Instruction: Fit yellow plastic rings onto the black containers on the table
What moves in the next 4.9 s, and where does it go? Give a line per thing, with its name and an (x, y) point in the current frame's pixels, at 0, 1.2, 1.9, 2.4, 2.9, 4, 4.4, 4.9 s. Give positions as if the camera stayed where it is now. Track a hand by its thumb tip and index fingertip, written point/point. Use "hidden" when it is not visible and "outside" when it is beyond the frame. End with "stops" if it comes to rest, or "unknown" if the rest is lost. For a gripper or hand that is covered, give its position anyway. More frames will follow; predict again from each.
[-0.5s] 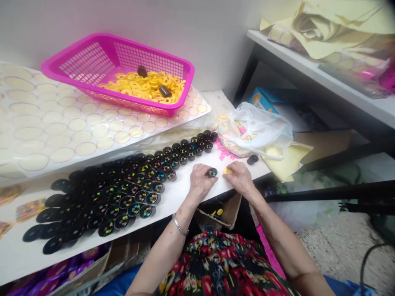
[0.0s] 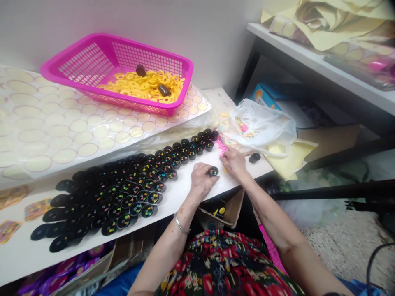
yellow plastic ring: hidden hidden hidden (227, 170) (226, 169) (217, 171) (217, 173) (216, 175)
left hand: (217, 177)/(215, 171) (218, 177)/(215, 172) (217, 176)/(215, 175) (218, 177)/(216, 173) (218, 177)/(216, 172) (214, 169)/(218, 170) stops
right hand: (223, 157)/(223, 159) (224, 160)/(222, 161) (218, 170)/(215, 174) (228, 167)/(226, 165) (225, 172)/(227, 169) (214, 174)/(215, 169) (215, 163)/(214, 172) (215, 165)/(215, 172)

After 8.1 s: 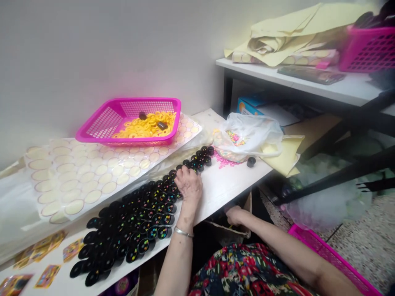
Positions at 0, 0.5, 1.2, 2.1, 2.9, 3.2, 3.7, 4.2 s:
black container: hidden (202, 177) (213, 185) stops
left hand: (197, 175)/(194, 174) (204, 179)/(203, 179) (218, 188)/(213, 183) (217, 189)/(215, 185) (216, 189)/(214, 186) (216, 188)/(213, 184) stops
right hand: (231, 222)/(227, 221) (230, 194)/(227, 196) (212, 178)/(214, 181) (212, 182)/(214, 187) (211, 183)/(212, 183) (215, 169)/(218, 172) (215, 132)/(212, 131) (215, 130)/(213, 130)

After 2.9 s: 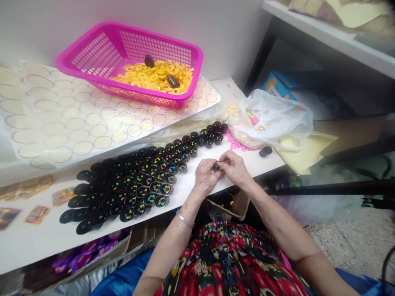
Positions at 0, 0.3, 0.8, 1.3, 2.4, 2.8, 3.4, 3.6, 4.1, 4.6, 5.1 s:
yellow plastic ring: hidden hidden (229, 105) hidden (229, 160) (219, 164) (219, 163) (221, 165) (220, 166) stops
left hand: (221, 170)/(220, 167) (222, 170)/(219, 165) (219, 169)/(217, 164) (219, 169)/(216, 163) (222, 169)/(218, 163) (222, 169)/(219, 164) (214, 166)/(217, 161) (218, 163)/(220, 162) stops
right hand: (219, 163)/(221, 164) (227, 150)/(229, 154) (233, 108)/(229, 106) (232, 106)/(229, 105) (230, 162)/(228, 161) (220, 169)/(216, 165) (218, 169)/(216, 163) (219, 171)/(216, 163) (217, 170)/(216, 164) (218, 158)/(216, 165) (219, 158)/(217, 165)

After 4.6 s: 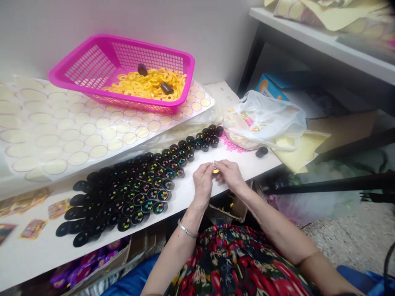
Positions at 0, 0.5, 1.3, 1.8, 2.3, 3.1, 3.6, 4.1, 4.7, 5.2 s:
black container: (215, 173) (215, 174) (219, 171) (218, 171) (226, 184) (232, 204) (231, 201) (230, 200) (230, 197) (234, 207)
yellow plastic ring: (216, 171) (215, 170) (221, 167) (221, 167) (227, 180) (237, 203) (237, 201) (239, 200) (237, 199) (242, 207)
left hand: (214, 165)/(216, 166) (215, 164)/(215, 167) (217, 162)/(214, 170) (216, 162)/(215, 171) (234, 189)/(229, 180) (246, 209)/(246, 205) (234, 203)/(243, 196) (235, 206)/(237, 194) (233, 204)/(235, 194) (238, 218)/(236, 201)
right hand: (215, 162)/(213, 168) (215, 161)/(215, 168) (213, 170)/(216, 168) (213, 169)/(217, 169) (227, 186)/(227, 181) (237, 215)/(223, 197) (241, 220)/(226, 188) (237, 211)/(238, 194) (239, 201)/(229, 191) (242, 219)/(238, 200)

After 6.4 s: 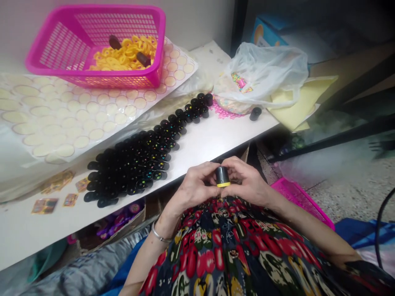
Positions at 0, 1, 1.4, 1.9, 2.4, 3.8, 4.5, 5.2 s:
black container: (222, 175) (218, 181) (215, 179) (215, 174) (210, 174) (212, 165) hidden hidden
yellow plastic ring: (223, 184) (226, 185) (221, 176) (220, 168) (216, 169) (216, 161) hidden hidden
black container: (209, 99) (209, 99) (209, 99) (209, 99) (209, 99) (209, 99) (207, 112) (204, 127)
left hand: (227, 192)/(227, 170) (229, 197)/(227, 170) (222, 185)/(220, 181) (223, 180)/(219, 174) (218, 177)/(216, 171) (214, 170)/(217, 165) (206, 102)/(207, 101) (205, 127)/(208, 125)
right hand: (222, 196)/(220, 170) (227, 178)/(222, 174) (222, 182)/(216, 174) (218, 172)/(219, 172) (213, 174)/(210, 168) (214, 164)/(213, 168) (214, 169)/(212, 169) (240, 82)/(238, 84)

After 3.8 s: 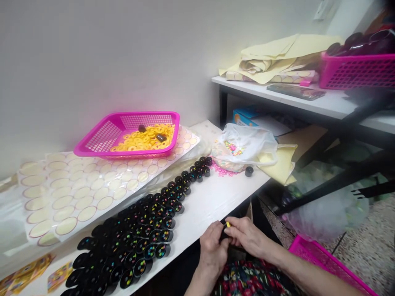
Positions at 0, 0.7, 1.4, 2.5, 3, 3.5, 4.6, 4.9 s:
black container: (209, 161) (210, 172) (212, 187) (212, 196) stops
left hand: (227, 236)/(229, 229) (211, 164)/(211, 164) (213, 188)/(216, 186) (217, 201)/(214, 195) (219, 199)/(216, 198) (218, 199)/(216, 198) (213, 201)/(213, 197) (213, 200)/(213, 198)
right hand: (227, 229)/(226, 234) (225, 234)/(222, 234) (234, 149)/(233, 149) (222, 173)/(219, 174) (214, 196)/(214, 200) (214, 195)/(215, 200) (216, 141)/(214, 141) (214, 143)/(212, 143)

